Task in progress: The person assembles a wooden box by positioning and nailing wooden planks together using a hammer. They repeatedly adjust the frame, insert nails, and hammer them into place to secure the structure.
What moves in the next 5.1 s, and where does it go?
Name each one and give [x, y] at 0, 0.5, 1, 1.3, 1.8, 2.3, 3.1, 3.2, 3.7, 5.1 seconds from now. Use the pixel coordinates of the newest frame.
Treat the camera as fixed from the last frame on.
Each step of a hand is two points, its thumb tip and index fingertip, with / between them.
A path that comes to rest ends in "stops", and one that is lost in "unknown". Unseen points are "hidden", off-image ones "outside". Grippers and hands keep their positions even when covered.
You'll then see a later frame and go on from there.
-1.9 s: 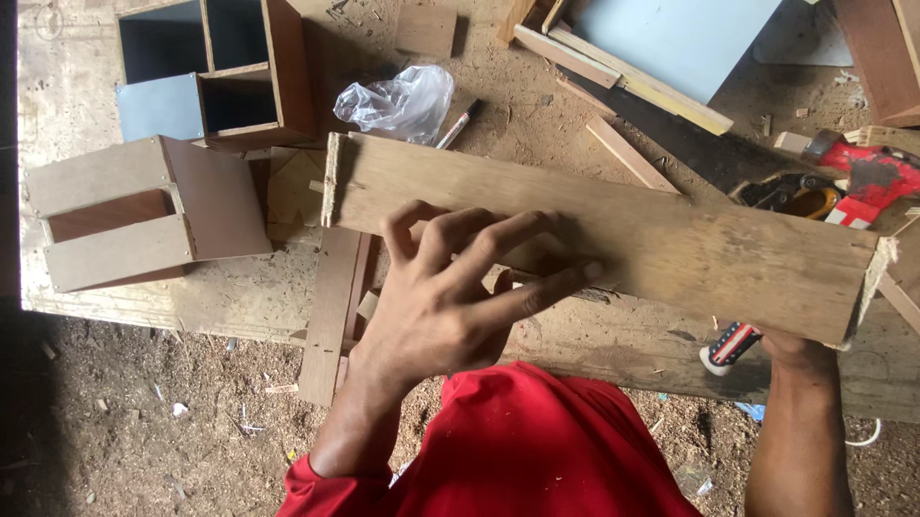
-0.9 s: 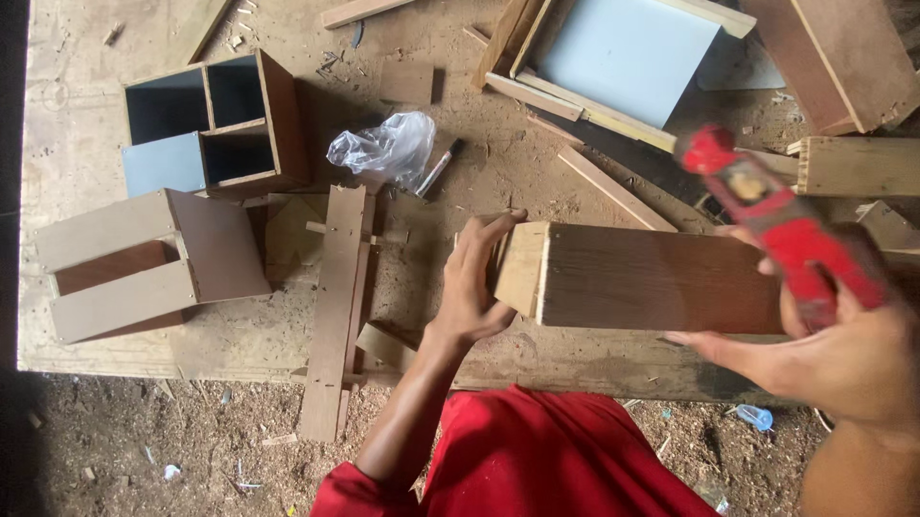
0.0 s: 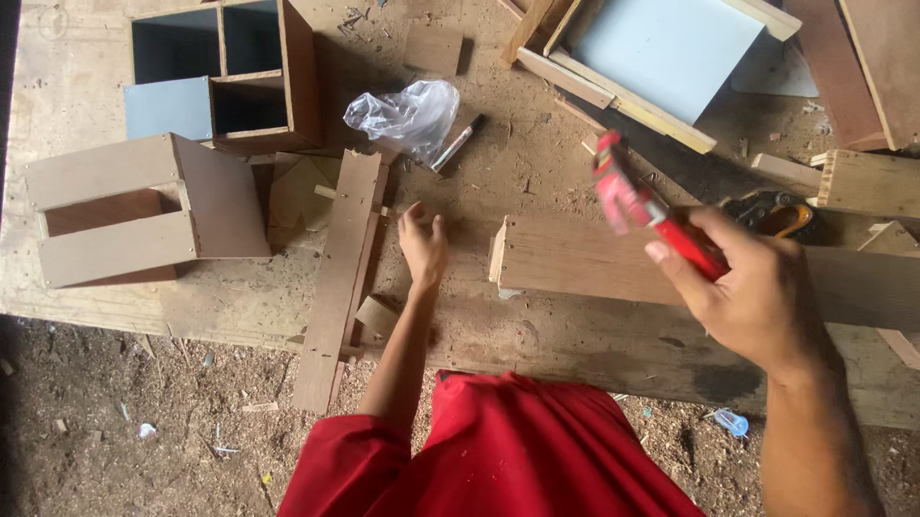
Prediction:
wooden box frame: [704, 273] [704, 273] [704, 273] [704, 273] [704, 273] [704, 273] [704, 273] [704, 273] [704, 273] [720, 283]
red claw hammer: [664, 223] [673, 222] [671, 230] [675, 221] [675, 221] [680, 218] [678, 232] [679, 230] [672, 226] [604, 299]
small nail: hidden hidden [467, 238] [481, 246] [494, 249] [505, 256] [513, 271] [512, 268] [513, 245] hidden
left hand: [435, 217]/[415, 205] [418, 220]/[408, 218] [461, 237]/[464, 226] [473, 250]/[473, 231] [499, 261]/[487, 238] [501, 263]/[501, 256] [513, 277]/[515, 264] [511, 275]/[513, 262] [512, 250]/[516, 238] [507, 257]/[516, 238]
right hand: [653, 251]/[660, 218] [663, 246]/[673, 226] [658, 251]/[668, 228] [663, 251]/[673, 228] [661, 248]/[673, 225] [667, 245]/[676, 224] [669, 257]/[676, 234] [669, 253]/[678, 231] [665, 249]/[677, 228] [620, 336]/[621, 299]

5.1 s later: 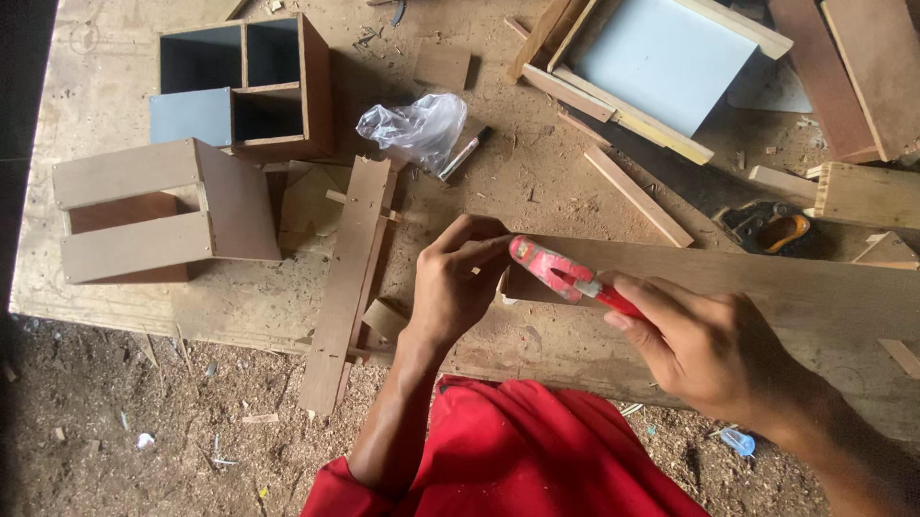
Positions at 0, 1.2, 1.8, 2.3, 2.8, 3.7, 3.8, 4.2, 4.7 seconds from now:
red claw hammer: [601, 293] [616, 289] [613, 285] [610, 271] [636, 282] [619, 275] [618, 273] [610, 277] [603, 289]
left hand: [510, 255]/[518, 237] [525, 275]/[523, 227] [516, 257]/[526, 233] [513, 250]/[522, 234] [511, 263]/[529, 238] [506, 253]/[514, 246] [508, 256]/[516, 250] [515, 266]/[521, 252] [508, 265]/[523, 247]
right hand: [616, 327]/[616, 294] [613, 320]/[611, 286] [617, 310]/[612, 284] [620, 298]/[618, 283] [630, 311]/[632, 286] [626, 309]/[626, 279] [625, 307]/[625, 278] [618, 312]/[615, 277] [611, 321]/[608, 287]

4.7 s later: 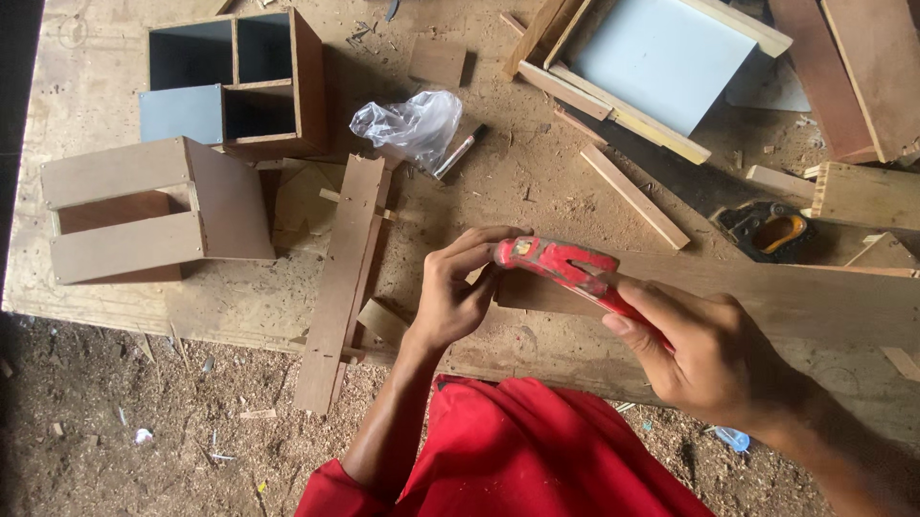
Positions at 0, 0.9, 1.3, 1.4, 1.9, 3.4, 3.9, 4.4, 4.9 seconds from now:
red claw hammer: [601, 290] [604, 269] [601, 266] [601, 257] [603, 261] [603, 259] [601, 259] [597, 296] [598, 296]
left hand: [505, 265]/[521, 247] [503, 248]/[509, 251] [494, 244]/[505, 240] [499, 247]/[513, 243] [501, 261]/[517, 249] [500, 261]/[517, 250] stops
right hand: [609, 323]/[606, 288] [613, 295]/[607, 278] [611, 295]/[608, 279] [612, 292]/[609, 279] [613, 291]/[608, 276] [614, 289]/[609, 276] [614, 289]/[607, 272] [607, 330]/[606, 306] [613, 330]/[608, 303]

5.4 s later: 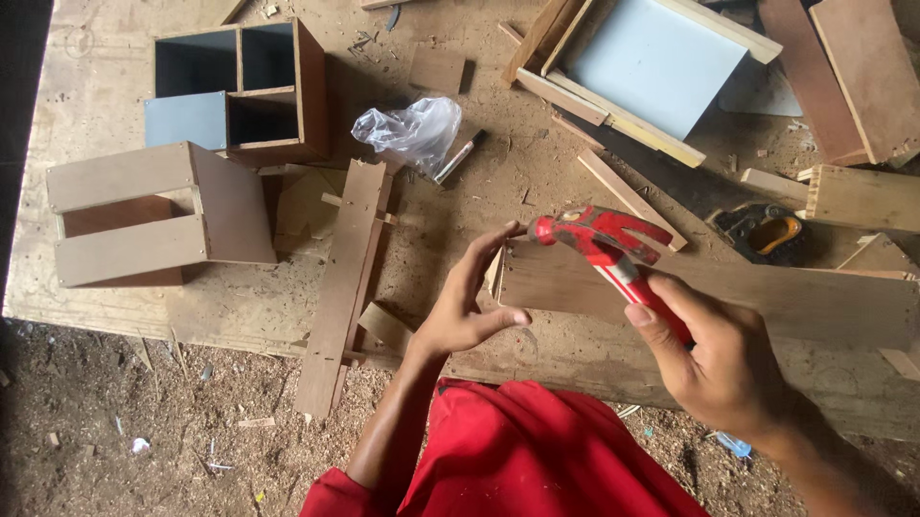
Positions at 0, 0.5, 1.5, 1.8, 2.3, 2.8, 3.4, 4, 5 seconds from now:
red claw hammer: [627, 276] [622, 271] [593, 293] [593, 294] [623, 278] [635, 279] [594, 297] [577, 287] [591, 285]
left hand: [523, 307]/[513, 224] [503, 272]/[527, 243] [502, 265]/[522, 241] [506, 266]/[525, 243] [539, 303]/[511, 218] [547, 311]/[514, 227] stops
right hand: [634, 313]/[630, 282] [630, 305]/[628, 276] [614, 324]/[612, 297] [607, 328]/[605, 302] [627, 315]/[627, 286] [629, 314]/[633, 280] [621, 333]/[619, 305] [604, 314]/[601, 281] [605, 320]/[599, 281]

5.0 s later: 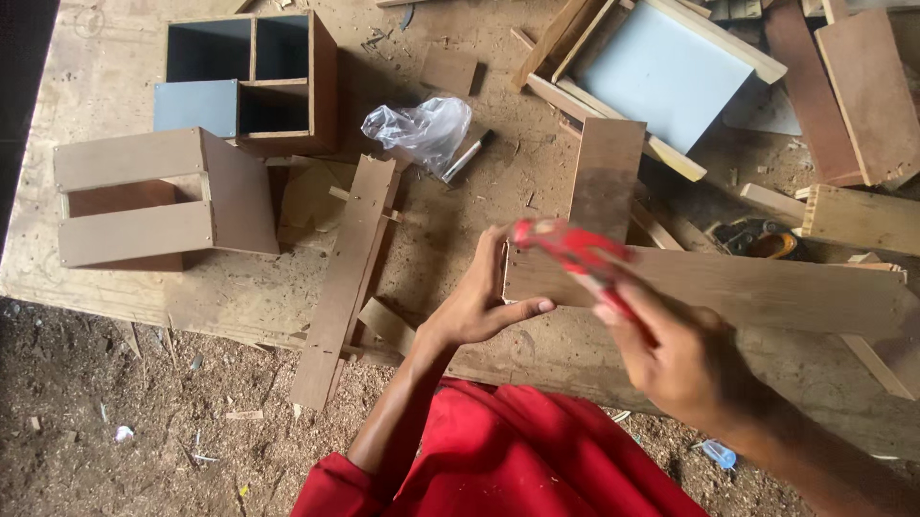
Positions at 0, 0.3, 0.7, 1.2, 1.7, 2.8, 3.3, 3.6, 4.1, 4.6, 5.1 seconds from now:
wooden box frame: [704, 287] [702, 287] [702, 284] [701, 282] [574, 255] [543, 334] [553, 347] [551, 352] [540, 355] [540, 351] [544, 343]
red claw hammer: [601, 283] [633, 292] [588, 289] [618, 278] [862, 222] [678, 276] [671, 268] hidden hidden hidden [680, 286]
short plywood panel: [604, 184] [604, 184] [604, 184] [604, 184] [604, 184] [604, 184] [604, 184] [604, 184] [591, 175] [573, 175] [589, 210]
left hand: [550, 311]/[524, 225] [548, 311]/[519, 225] [545, 307]/[516, 225] [544, 308]/[513, 225] [439, 216]/[433, 194] [379, 279]/[395, 253] [462, 300]/[430, 261] [536, 356]/[524, 321] [539, 343]/[533, 347] [534, 332]/[528, 331] [509, 288]/[520, 257]
right hand: [614, 318]/[609, 279] [607, 321]/[603, 270] [595, 319]/[587, 287] [618, 306]/[602, 264] [819, 230]/[813, 226] [670, 292]/[686, 282] [680, 279]/[685, 268] [630, 235]/[643, 222] [588, 219]/[595, 208] [585, 222]/[582, 211] [597, 253]/[572, 248]

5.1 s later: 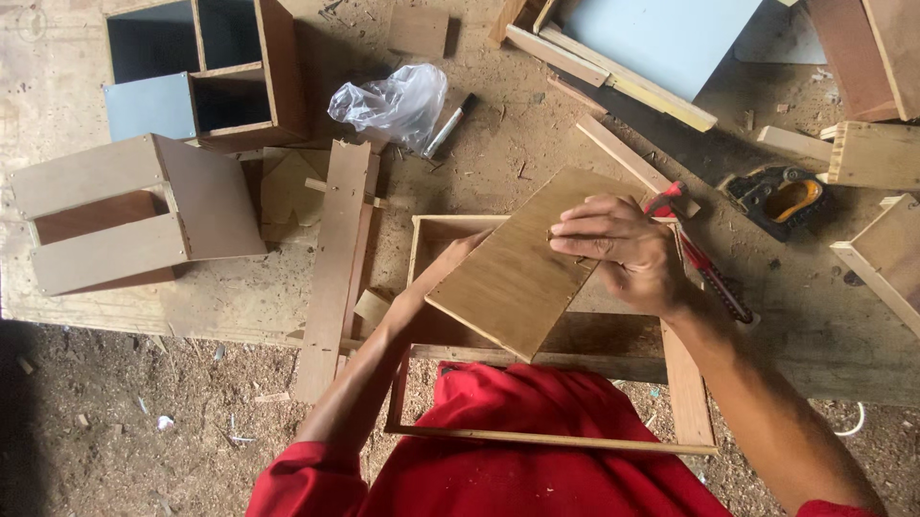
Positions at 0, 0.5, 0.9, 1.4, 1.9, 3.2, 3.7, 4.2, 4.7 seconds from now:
wooden box frame: [546, 327] [550, 325] [550, 325] [550, 325] [559, 315] [542, 254] stops
red claw hammer: [697, 258] [697, 258] [697, 258] [697, 258] [697, 258] [697, 258] [697, 258] [705, 248] [738, 196]
short plywood panel: [536, 261] [548, 321] [543, 318] [523, 315] [552, 277] [525, 260] [521, 248] [522, 239] [502, 229]
left hand: [502, 275]/[513, 238] [489, 284]/[479, 279] [513, 343]/[505, 297] [479, 289]/[468, 251] [427, 306]/[427, 268] [513, 261]/[497, 228] [513, 260]/[502, 230] [504, 265]/[484, 232] [473, 259]/[473, 248]
right hand: [590, 243]/[558, 244] [593, 318]/[551, 317] [580, 342]/[536, 320] [570, 354]/[553, 282] [570, 324]/[588, 246] [547, 281]/[571, 248] [590, 270]/[595, 255] [717, 270]/[717, 252] [731, 238]/[748, 242]

